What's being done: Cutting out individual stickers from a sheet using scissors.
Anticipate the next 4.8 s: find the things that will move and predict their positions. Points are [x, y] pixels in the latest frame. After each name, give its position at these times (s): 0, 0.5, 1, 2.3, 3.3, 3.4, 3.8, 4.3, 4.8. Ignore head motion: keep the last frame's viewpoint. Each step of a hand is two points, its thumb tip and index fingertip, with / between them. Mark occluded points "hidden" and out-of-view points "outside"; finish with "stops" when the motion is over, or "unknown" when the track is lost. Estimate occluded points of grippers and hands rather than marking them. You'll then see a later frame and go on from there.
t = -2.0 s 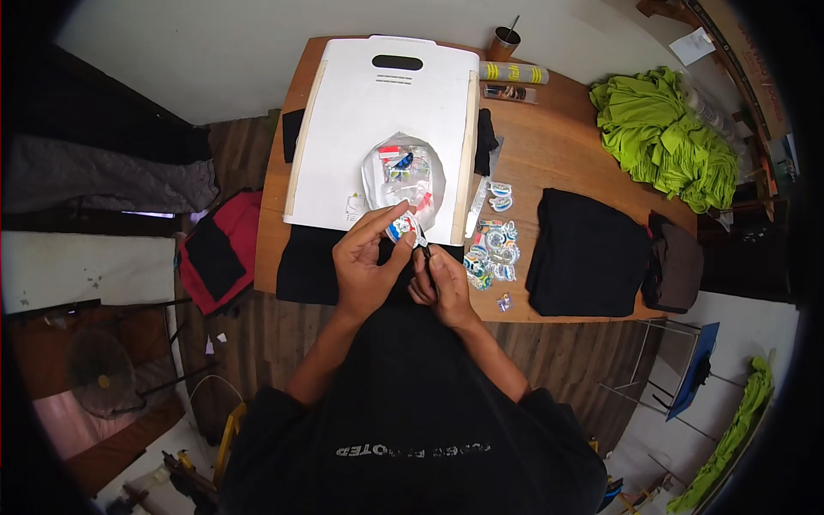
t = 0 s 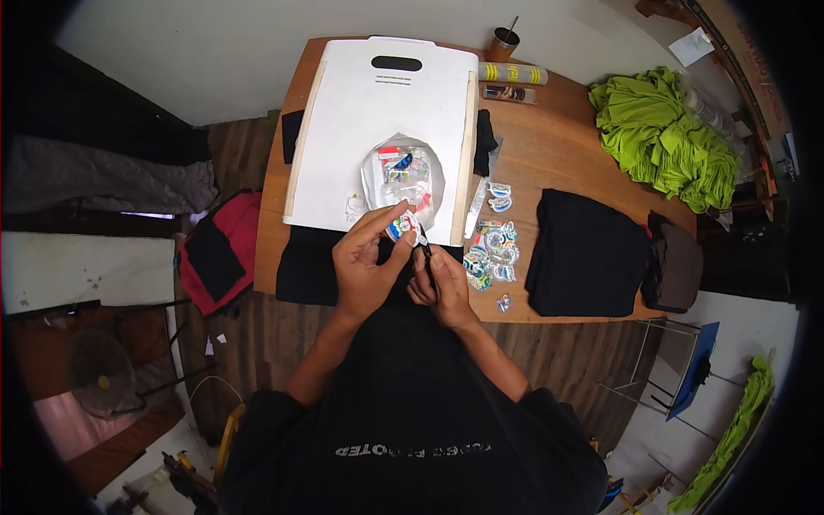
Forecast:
black thread snips: [426, 252] [424, 250] [426, 251] [448, 232] [448, 226] [443, 229] [450, 229] [451, 227] [451, 214]
small colorful sticker sheet: [404, 227] [403, 227] [405, 227] [405, 234] [409, 242] [407, 245] [407, 232] [403, 222] [401, 221]
left hand: [412, 236]/[408, 201] [410, 236]/[407, 200] [406, 240]/[406, 217] [406, 246]/[404, 218] [398, 245]/[386, 207] [399, 248]/[390, 210] [395, 237]/[384, 206] [386, 229]/[385, 208] [397, 231]/[393, 203]
right hand: [437, 252]/[415, 268] [436, 252]/[413, 268] [436, 253]/[414, 268] [421, 235]/[421, 238] [425, 232]/[419, 224] [416, 235]/[415, 224] [404, 234]/[413, 230] [410, 232]/[415, 225] [414, 216]/[415, 213]

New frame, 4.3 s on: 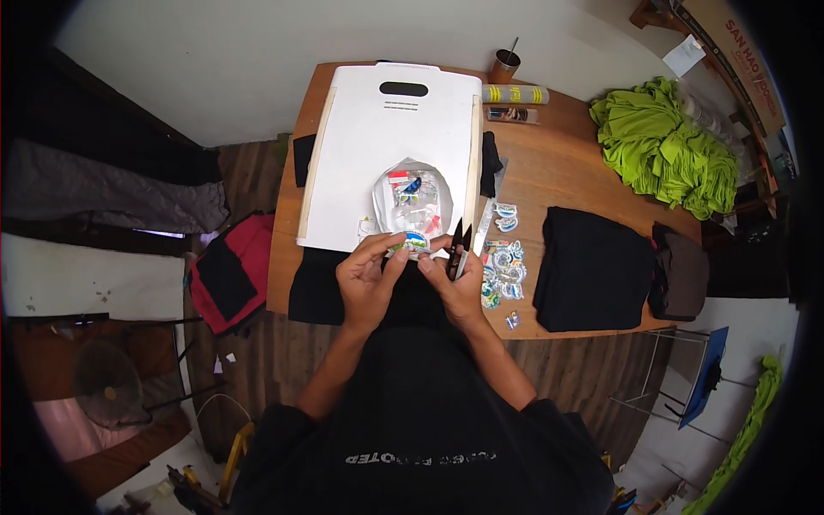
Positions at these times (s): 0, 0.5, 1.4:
black thread snips: [460, 247] [459, 234] [425, 267]
small colorful sticker sheet: [415, 243] [413, 243] [401, 225]
left hand: [398, 250]/[397, 230] [408, 252]/[405, 226] [403, 243]/[394, 213]
right hand: [421, 253]/[426, 246] [424, 238]/[425, 235] [436, 276]/[409, 284]

